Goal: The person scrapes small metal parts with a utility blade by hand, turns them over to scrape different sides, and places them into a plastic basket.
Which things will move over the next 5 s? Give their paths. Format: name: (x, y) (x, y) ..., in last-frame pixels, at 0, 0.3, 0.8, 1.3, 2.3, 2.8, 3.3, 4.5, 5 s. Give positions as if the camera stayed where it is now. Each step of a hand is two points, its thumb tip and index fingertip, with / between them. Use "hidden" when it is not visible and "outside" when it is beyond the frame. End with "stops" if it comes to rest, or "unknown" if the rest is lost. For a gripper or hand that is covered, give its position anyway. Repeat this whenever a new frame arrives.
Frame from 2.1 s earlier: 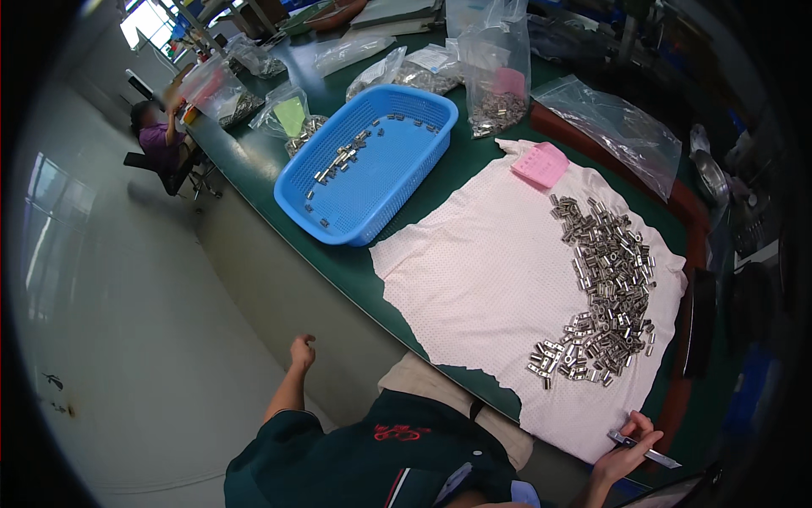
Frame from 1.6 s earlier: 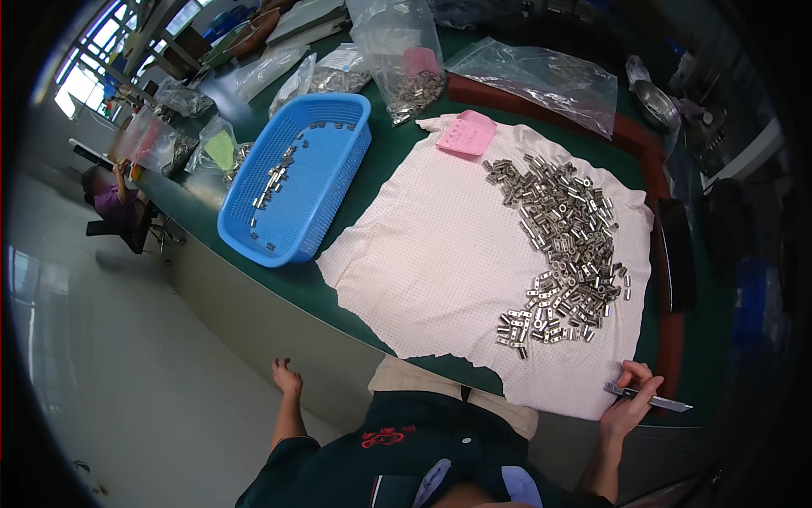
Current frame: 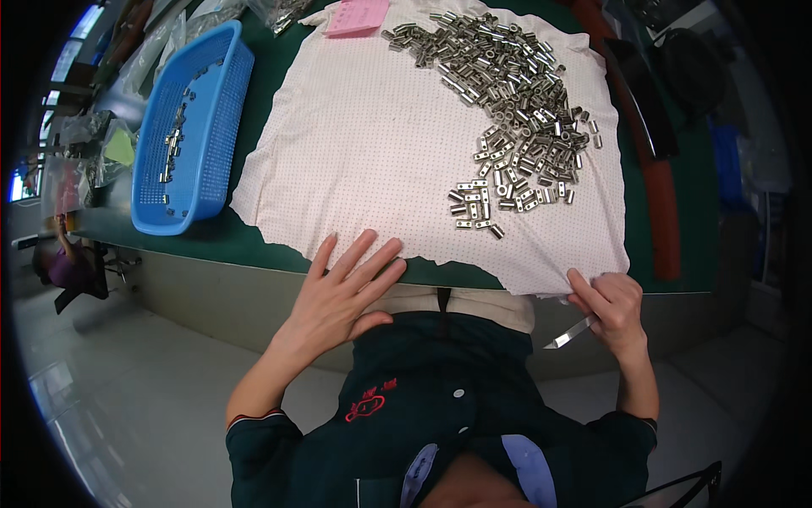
silver utility blade: (574, 331) (599, 317) (621, 247) (591, 233) (603, 230) (607, 225) (600, 223) (339, 308) (363, 223)
white dotted cloth: (438, 159) (427, 160) (439, 155) (431, 152) (433, 156) (434, 148) (432, 155) (427, 147) (439, 121)
left hand: (390, 320)/(403, 260) (373, 321)/(375, 268) (284, 270)/(284, 251) (305, 271)/(312, 256) (319, 257)/(321, 250) (300, 173)/(301, 160) (290, 261)/(299, 249) (270, 233)/(273, 223) (254, 191)/(251, 182)
right hand: (570, 295)/(571, 270) (579, 293)/(577, 276) (594, 243)/(592, 226) (574, 226)/(563, 208) (583, 218)/(578, 200) (589, 212)/(584, 196) (585, 210)/(580, 194) (369, 276)/(356, 270) (401, 212)/(387, 211)

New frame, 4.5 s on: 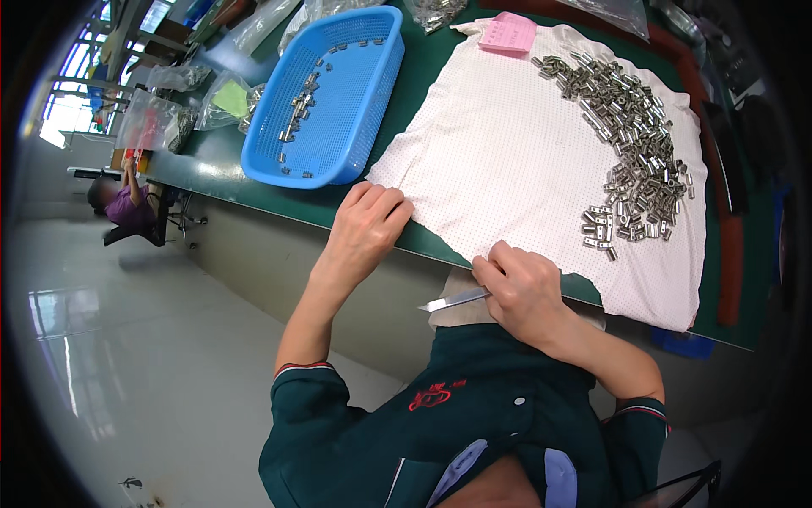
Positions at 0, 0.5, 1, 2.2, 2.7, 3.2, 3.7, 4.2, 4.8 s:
silver utility blade: (457, 300) (511, 222) (457, 281) (707, 136) (694, 155) (709, 162) (702, 162) stops
white dotted cloth: (546, 171) (561, 150) (549, 174) (557, 173) stops
left hand: (399, 214)/(408, 205) (404, 168)/(408, 158) (386, 203)/(398, 194) (492, 63)/(458, 66) (448, 51)/(434, 66) (443, 56)/(446, 74) (445, 56)/(447, 74) (476, 67)/(454, 67) (477, 67)/(452, 65)
right hand: (492, 275)/(484, 266) (544, 220)/(537, 215) (493, 273)/(489, 267) (710, 168)/(708, 135) (697, 172)/(696, 141) (712, 175)/(714, 145) (709, 179)/(708, 149) (705, 173)/(706, 145) (705, 170)/(706, 142)

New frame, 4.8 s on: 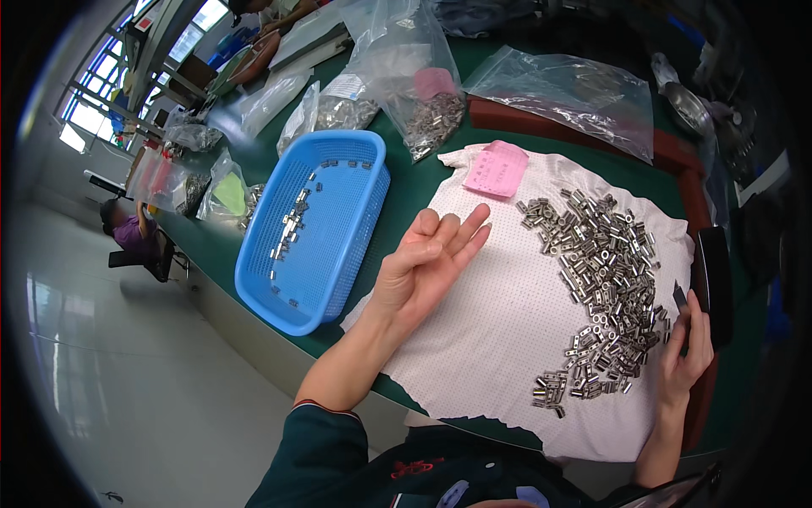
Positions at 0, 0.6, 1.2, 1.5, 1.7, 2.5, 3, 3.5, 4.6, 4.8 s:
silver utility blade: (681, 302) (677, 296) (667, 273) (660, 274) (660, 274) (661, 273) (677, 298) (604, 278) (568, 299) (566, 298)
small cylindrical metal part: hidden hidden hidden hidden hidden (578, 276) (492, 240) (503, 261) (507, 273) (505, 272)
left hand: (442, 246)/(420, 235) (434, 256)/(420, 237) (514, 312)/(546, 271) (561, 305)/(571, 295) (575, 293)/(583, 286) (583, 294)/(582, 281) (484, 226)/(502, 225) (491, 255)/(503, 251) (497, 268)/(509, 266) (498, 268)/(511, 263)
right hand: (686, 314)/(692, 287) (681, 313)/(688, 284) (676, 298)/(683, 283) (673, 299)/(679, 283) (672, 300)/(679, 284) (670, 299)/(678, 282) (684, 318)/(695, 296) (625, 302)/(636, 283) (592, 320)/(596, 297) (590, 319)/(594, 297)

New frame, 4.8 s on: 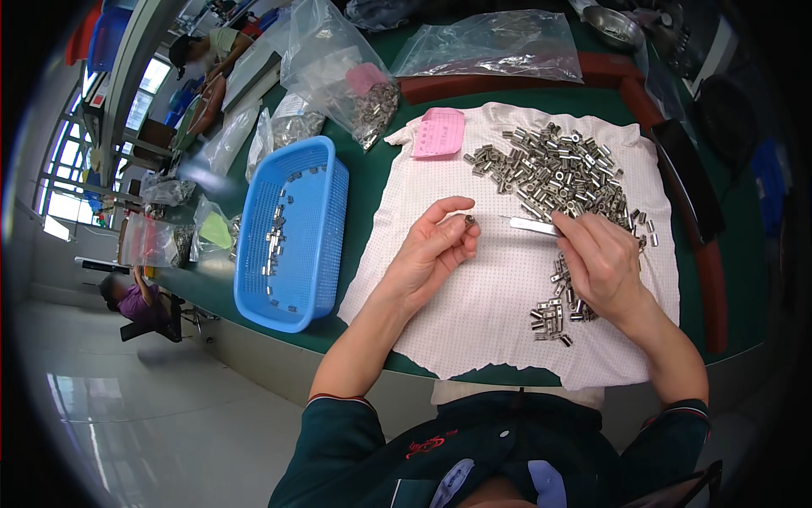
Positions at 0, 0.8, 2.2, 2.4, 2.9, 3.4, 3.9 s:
silver utility blade: (534, 226) (530, 231) (511, 247) (511, 247) (509, 243) stops
small cylindrical metal part: (469, 220) (466, 220) (479, 234) stops
left hand: (461, 217)/(473, 210) (453, 215)/(462, 217) (479, 244)/(477, 226) (477, 245)/(477, 228) (473, 235)/(479, 226) (473, 239)/(476, 225) (472, 232)/(481, 225)
right hand: (566, 241)/(560, 216) (562, 247)/(554, 222) (553, 265)/(530, 242) (555, 266)/(529, 242) (554, 263)/(528, 238) (554, 264)/(529, 241) (552, 258)/(529, 235)

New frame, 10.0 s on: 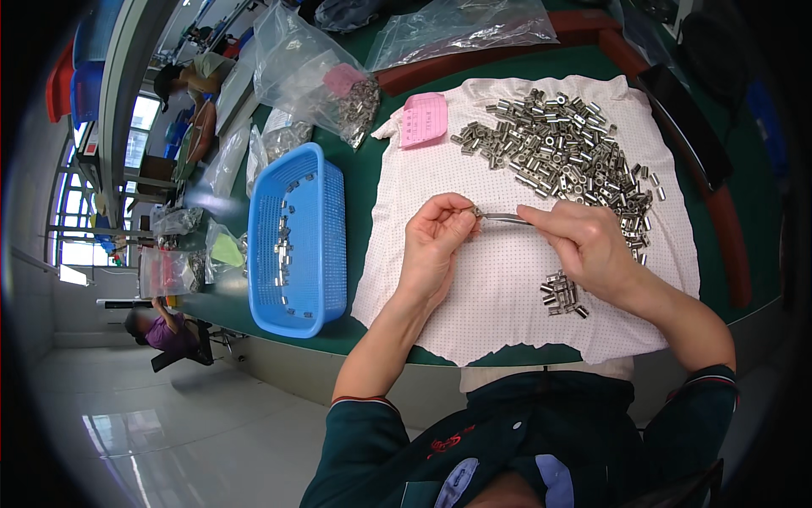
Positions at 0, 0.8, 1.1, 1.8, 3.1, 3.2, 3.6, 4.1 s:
silver utility blade: (507, 217) (505, 215) (505, 216) (521, 185) (507, 219) stops
left hand: (468, 210)/(469, 202) (462, 207)/(472, 206) (462, 206)/(472, 204) (460, 206)/(477, 220) (464, 213)/(475, 207) stops
right hand: (551, 230)/(525, 212) (556, 227)/(527, 207) (554, 226)/(525, 210) (575, 205)/(543, 178) (557, 229)/(526, 211) (559, 229)/(526, 209) (553, 226)/(524, 209) (551, 230)/(523, 215)

